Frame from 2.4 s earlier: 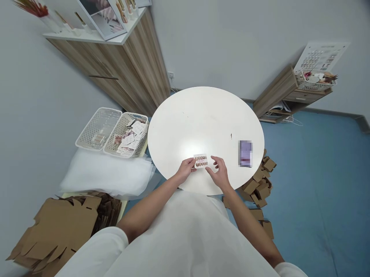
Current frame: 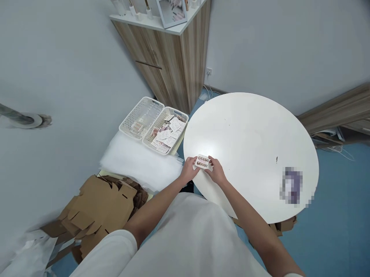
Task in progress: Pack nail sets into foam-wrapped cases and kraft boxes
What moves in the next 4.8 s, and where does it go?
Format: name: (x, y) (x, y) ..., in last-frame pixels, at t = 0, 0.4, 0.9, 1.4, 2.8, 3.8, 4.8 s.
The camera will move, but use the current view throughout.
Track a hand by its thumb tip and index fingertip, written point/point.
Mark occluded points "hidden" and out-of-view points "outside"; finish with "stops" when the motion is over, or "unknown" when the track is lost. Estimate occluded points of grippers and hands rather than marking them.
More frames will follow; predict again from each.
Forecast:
press-on nail set card: (202, 162) (194, 153) (195, 152) (195, 151) hidden hidden (194, 151)
clear plastic hinged case: hidden hidden hidden hidden hidden (146, 127) (183, 137)
left hand: (199, 167)/(199, 157) (191, 158)/(191, 149) (190, 159)/(192, 152) (190, 160)/(192, 153) (145, 139)/(143, 132) (146, 129)/(146, 126) (178, 141)/(179, 136)
right hand: (206, 169)/(208, 156) (198, 159)/(200, 149) (198, 159)/(200, 150) (198, 158)/(200, 150) (159, 136)/(159, 130) (144, 133)/(147, 132) (188, 144)/(190, 138)

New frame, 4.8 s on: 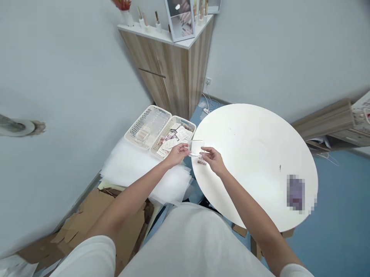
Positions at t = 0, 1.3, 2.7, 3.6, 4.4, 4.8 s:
clear plastic hinged case: (196, 148) (257, 194) (252, 193) (244, 180) stops
left hand: (191, 152)/(190, 147) (255, 192)/(250, 185) (249, 200)/(244, 182) (237, 192)/(239, 182) (198, 167)/(199, 154) (197, 166)/(200, 156)
right hand: (203, 156)/(203, 149) (263, 209)/(267, 200) (267, 195)/(263, 191) (252, 173)/(252, 173) (205, 169)/(208, 159) (204, 168)/(207, 159)

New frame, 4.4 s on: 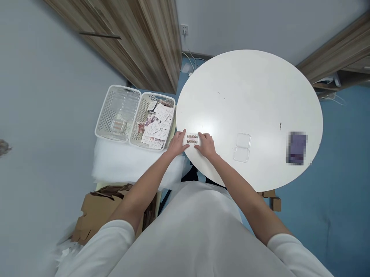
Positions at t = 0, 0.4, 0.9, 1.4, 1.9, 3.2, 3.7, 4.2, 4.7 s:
press-on nail set card: (192, 139) (193, 138) (217, 146) (243, 155) (242, 154) (248, 156) (229, 150) (190, 129) (190, 128)
clear plastic hinged case: (242, 148) (242, 148) (242, 148) (242, 148) (242, 148) (247, 156) (229, 149) (190, 129) (188, 127)
left hand: (189, 146)/(186, 131) (188, 145)/(189, 133) (210, 151)/(212, 137) (237, 161)/(239, 147) (235, 160)/(238, 146) (241, 156)/(237, 151) (223, 154)/(218, 147) (185, 134)/(184, 130) (185, 135)/(182, 129)
right hand: (196, 146)/(198, 134) (195, 144)/(197, 134) (216, 153)/(221, 135) (243, 162)/(245, 148) (241, 161)/(244, 147) (261, 155)/(255, 149) (234, 151)/(237, 145) (196, 135)/(198, 127) (195, 135)/(197, 125)

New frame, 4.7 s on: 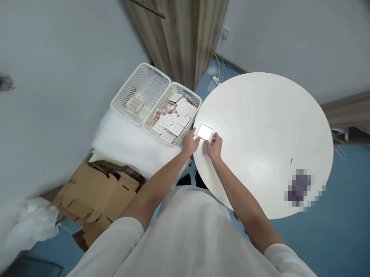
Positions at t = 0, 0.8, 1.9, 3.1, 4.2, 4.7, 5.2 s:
press-on nail set card: (205, 134) (205, 133) (205, 133) (205, 133) (205, 133) (205, 133) (212, 141)
clear plastic hinged case: (204, 132) (205, 133) (205, 133) (205, 133) (205, 133) (205, 133) (212, 140)
white foam wrap sheet: hidden (137, 138) (141, 139) (227, 145) (237, 160) stops
left hand: (199, 139)/(197, 131) (151, 156)/(154, 155) (152, 158)/(153, 157) (227, 164)/(214, 145) (233, 177)/(236, 166) (212, 154)/(206, 142) (206, 144)/(206, 138)
right hand: (208, 142)/(213, 133) (159, 167)/(150, 163) (154, 148)/(152, 146) (258, 174)/(259, 165) (253, 182)/(254, 173) (229, 165)/(228, 156) (213, 154)/(216, 144)

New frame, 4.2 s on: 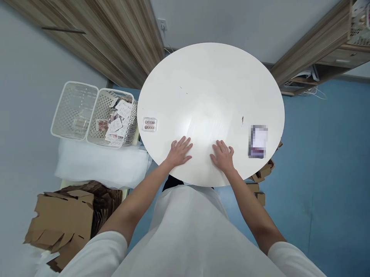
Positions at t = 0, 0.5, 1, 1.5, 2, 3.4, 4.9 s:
press-on nail set card: (150, 125) (150, 125) (158, 130) (204, 146) (205, 145) hidden hidden
clear plastic hinged case: (150, 125) (150, 125) (158, 129) (204, 146) (205, 145) (203, 150) hidden
left hand: (191, 156)/(193, 145) (162, 142)/(154, 133) (153, 135)/(154, 129) (197, 154)/(200, 146) (196, 168)/(197, 157) (198, 156)/(200, 150) (198, 143)/(198, 143)
right hand: (214, 153)/(213, 144) (180, 146)/(178, 138) (163, 142)/(164, 131) (208, 160)/(209, 148) (208, 165)/(207, 164) (207, 158)/(206, 152) (208, 144)/(207, 145)

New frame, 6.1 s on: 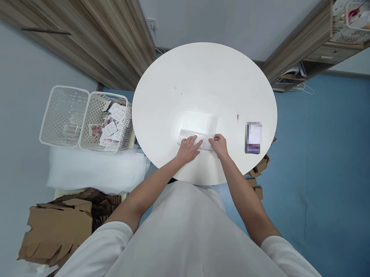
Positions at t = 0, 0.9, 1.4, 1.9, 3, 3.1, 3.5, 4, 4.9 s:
white foam wrap sheet: (198, 132) (193, 132) (198, 133) (198, 132) (198, 140) (198, 140) (195, 138) (143, 123) (131, 129)
left hand: (199, 152)/(203, 142) (188, 148)/(176, 139) (196, 146)/(195, 144) (197, 145)/(201, 145) (193, 146)/(194, 143) (193, 143)/(192, 136) (191, 143)/(190, 139) (144, 136)/(144, 127) (119, 185)/(119, 177)
right hand: (210, 139)/(212, 137) (202, 147)/(202, 136) (201, 148)/(199, 139) (201, 147)/(200, 138) (203, 140)/(201, 140) (203, 135)/(203, 132) (198, 148)/(200, 139) (158, 137)/(155, 127) (129, 171)/(130, 167)

